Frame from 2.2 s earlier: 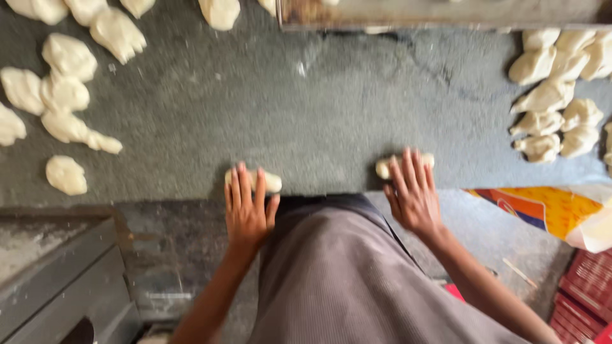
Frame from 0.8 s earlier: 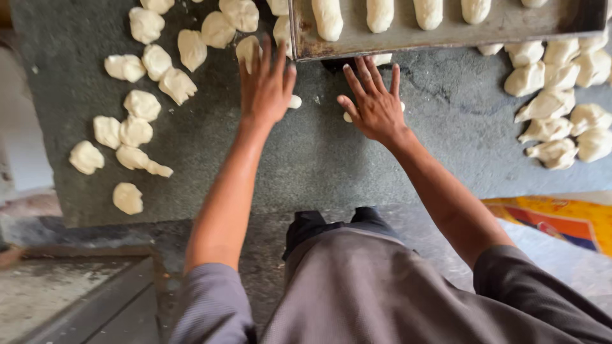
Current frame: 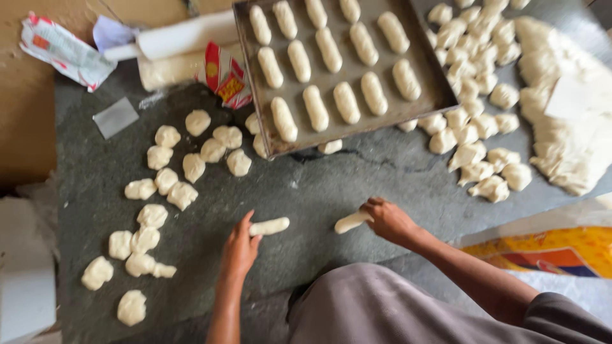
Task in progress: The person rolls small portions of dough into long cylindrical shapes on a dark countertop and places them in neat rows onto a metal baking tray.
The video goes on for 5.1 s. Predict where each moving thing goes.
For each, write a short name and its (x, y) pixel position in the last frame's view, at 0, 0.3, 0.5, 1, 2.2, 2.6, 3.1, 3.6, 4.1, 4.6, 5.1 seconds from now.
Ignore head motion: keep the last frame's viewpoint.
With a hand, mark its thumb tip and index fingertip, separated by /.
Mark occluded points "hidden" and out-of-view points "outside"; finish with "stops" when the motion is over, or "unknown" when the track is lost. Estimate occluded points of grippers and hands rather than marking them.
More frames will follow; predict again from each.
rolled dough cylinder: (268, 227) (265, 225) (260, 220) (259, 224) hidden hidden hidden hidden hidden (293, 191) (293, 191)
rolled dough cylinder: (352, 222) (378, 187) (414, 49) outside outside stops
rolled dough cylinder: (350, 8) (350, 8) (350, 8) (350, 8) outside outside outside stops
rolled dough cylinder: (316, 11) (316, 11) (316, 11) (316, 11) (316, 11) (316, 11) (316, 11) outside outside outside outside
rolled dough cylinder: (285, 19) (285, 19) (285, 19) (285, 19) (285, 19) (285, 19) (285, 19) (285, 19) (285, 19) (285, 19) (311, 2)
left hand: (261, 235)/(251, 213) (258, 230)/(245, 222) (254, 224)/(241, 220) (249, 222)/(236, 221) outside outside outside outside outside (291, 6)/outside outside
right hand: (366, 219)/(359, 205) (382, 176)/(378, 163) (419, 30)/(418, 10) (389, 10)/(397, 6) (366, 12)/outside (381, 4)/outside (363, 6)/outside (348, 6)/outside (356, 18)/outside (314, 19)/(323, 2) (282, 23)/outside

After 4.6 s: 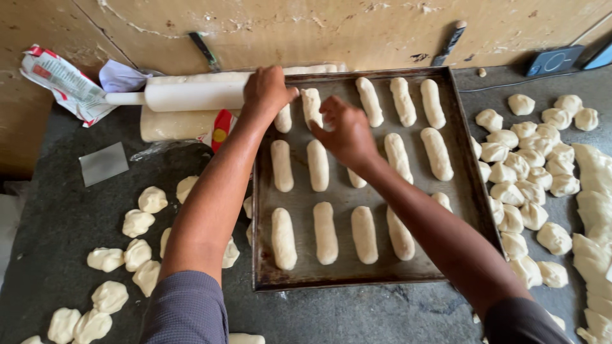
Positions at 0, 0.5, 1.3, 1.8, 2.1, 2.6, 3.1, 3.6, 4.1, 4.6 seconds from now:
rolled dough cylinder: (246, 339) (246, 339) (246, 339) (246, 339) (246, 339) (246, 339) (246, 339) outside outside outside
left hand: (293, 92)/(279, 80) (295, 79)/(289, 66) (313, 73)/(302, 56) (320, 87)/(318, 75) (334, 90)/(322, 77) (311, 137)/(321, 122) (211, 300)/(194, 280) outside outside/(241, 340) outside
right hand: (310, 126)/(324, 108) (273, 120)/(290, 88) (304, 126)/(327, 90) (311, 124)/(339, 89) (308, 124)/(340, 87) (462, 226)/(479, 209) outside outside outside/(271, 339) outside

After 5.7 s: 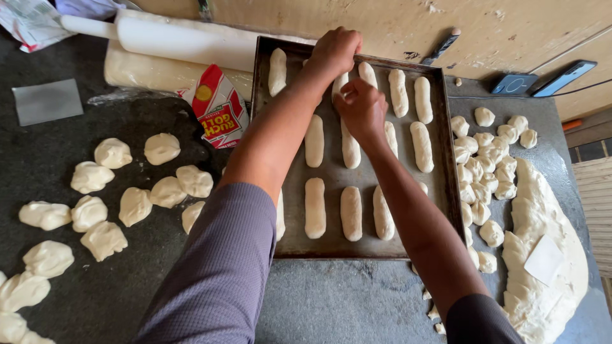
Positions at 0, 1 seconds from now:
rolled dough cylinder: (339, 86) (364, 105)
left hand: (351, 56)/(356, 46) (268, 160)/(238, 149)
right hand: (337, 95)/(347, 86) (511, 283)/(492, 275)

